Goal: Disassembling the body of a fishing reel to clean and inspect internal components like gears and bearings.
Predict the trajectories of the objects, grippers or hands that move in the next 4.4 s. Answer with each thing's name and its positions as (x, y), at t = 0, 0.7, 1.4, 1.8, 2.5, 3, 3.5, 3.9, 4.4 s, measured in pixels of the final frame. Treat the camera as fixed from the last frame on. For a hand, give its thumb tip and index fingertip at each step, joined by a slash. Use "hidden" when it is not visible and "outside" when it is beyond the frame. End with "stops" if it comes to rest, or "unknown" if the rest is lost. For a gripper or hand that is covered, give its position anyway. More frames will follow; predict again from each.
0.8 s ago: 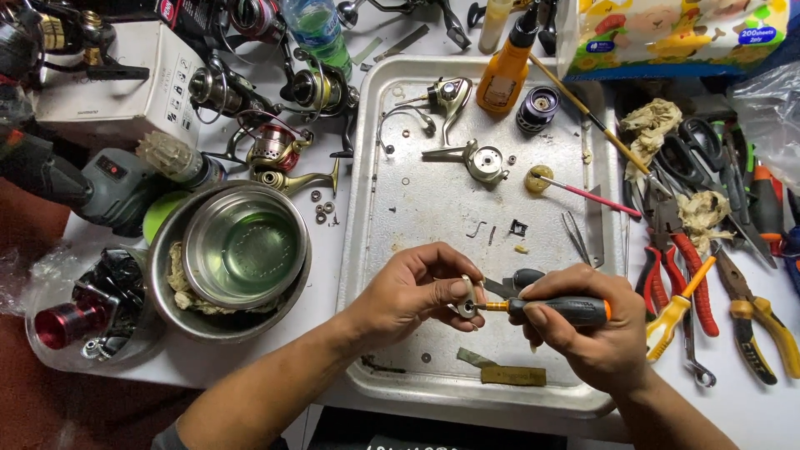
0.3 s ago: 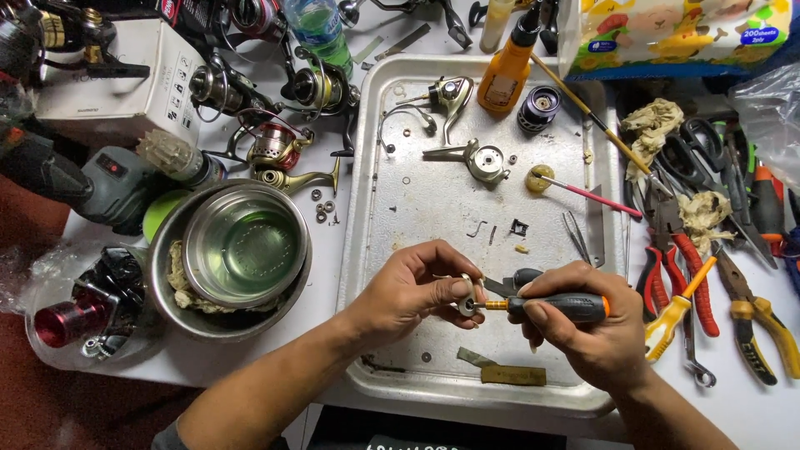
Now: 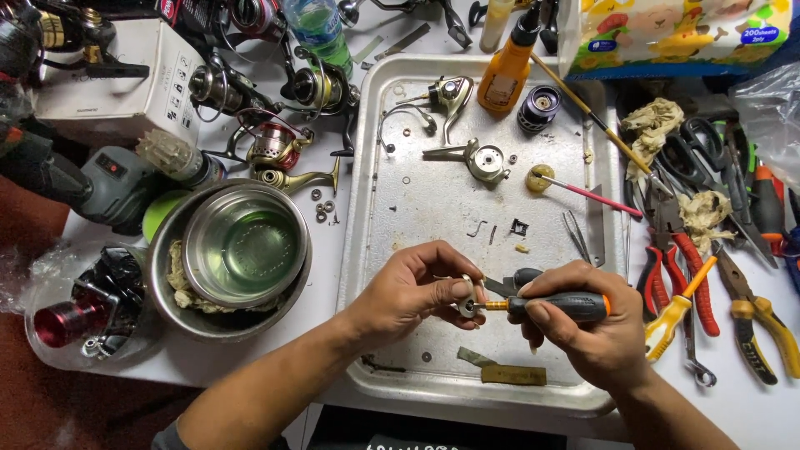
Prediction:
black and orange screwdriver: (560, 306) (569, 313) (555, 333) (552, 334) (564, 320) (552, 262) (565, 269) (736, 157) (706, 155)
crumpled white tissue: hidden hidden hidden hidden hidden (448, 283) (462, 273) (464, 283) (460, 281)
left hand: (467, 289)/(477, 280) (466, 286)/(469, 278) (467, 282)/(470, 275) (465, 284)/(471, 277) (457, 275)/(464, 266) (443, 279)/(445, 253) (458, 287)/(450, 273) (449, 300)/(445, 280) (443, 299)/(441, 279)
right hand: (532, 307)/(528, 298) (539, 314)/(537, 299) (521, 335)/(529, 315) (521, 339)/(527, 320) (539, 331)/(540, 307) (537, 274)/(528, 248) (554, 280)/(544, 250) (724, 163)/(723, 131) (710, 165)/(689, 139)

